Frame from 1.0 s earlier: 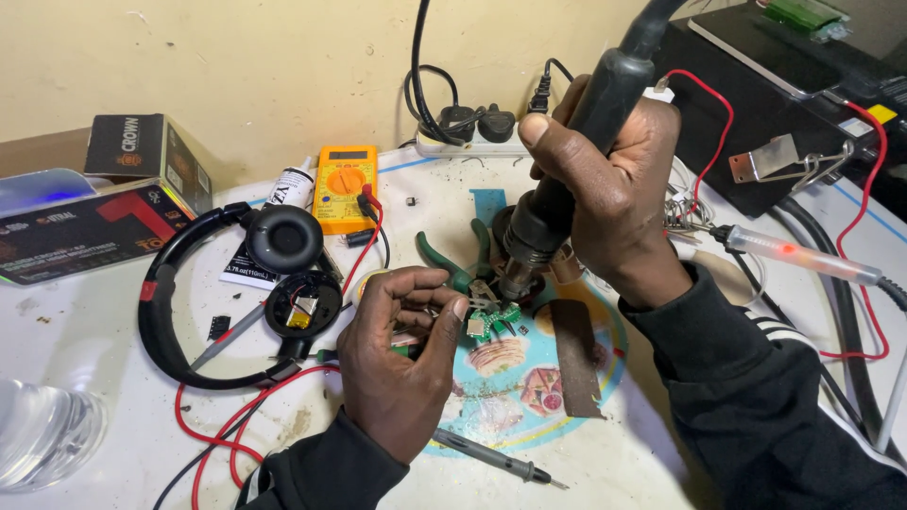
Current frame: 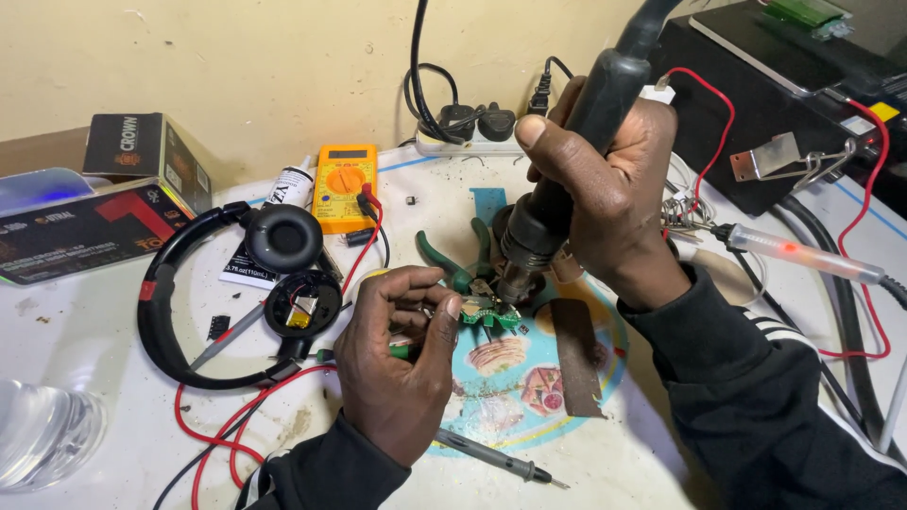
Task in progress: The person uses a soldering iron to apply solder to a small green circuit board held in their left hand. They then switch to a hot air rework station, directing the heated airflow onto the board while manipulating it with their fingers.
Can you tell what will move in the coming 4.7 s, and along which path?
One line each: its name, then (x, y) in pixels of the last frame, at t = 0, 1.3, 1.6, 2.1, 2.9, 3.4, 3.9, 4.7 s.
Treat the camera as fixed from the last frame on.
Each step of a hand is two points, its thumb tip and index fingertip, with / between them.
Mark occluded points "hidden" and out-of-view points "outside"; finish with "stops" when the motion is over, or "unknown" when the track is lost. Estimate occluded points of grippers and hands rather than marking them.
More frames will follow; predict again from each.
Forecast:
metal tweezers: (429, 312) (433, 316) (440, 319) (440, 320) (440, 320) (468, 323) stops
left hand: (453, 307)/(433, 278) (455, 311)/(435, 281) (458, 314)/(441, 285) (461, 315)/(444, 287) (461, 317)/(447, 287) (456, 340)/(467, 317) (448, 342)/(459, 327) (453, 338)/(464, 328)

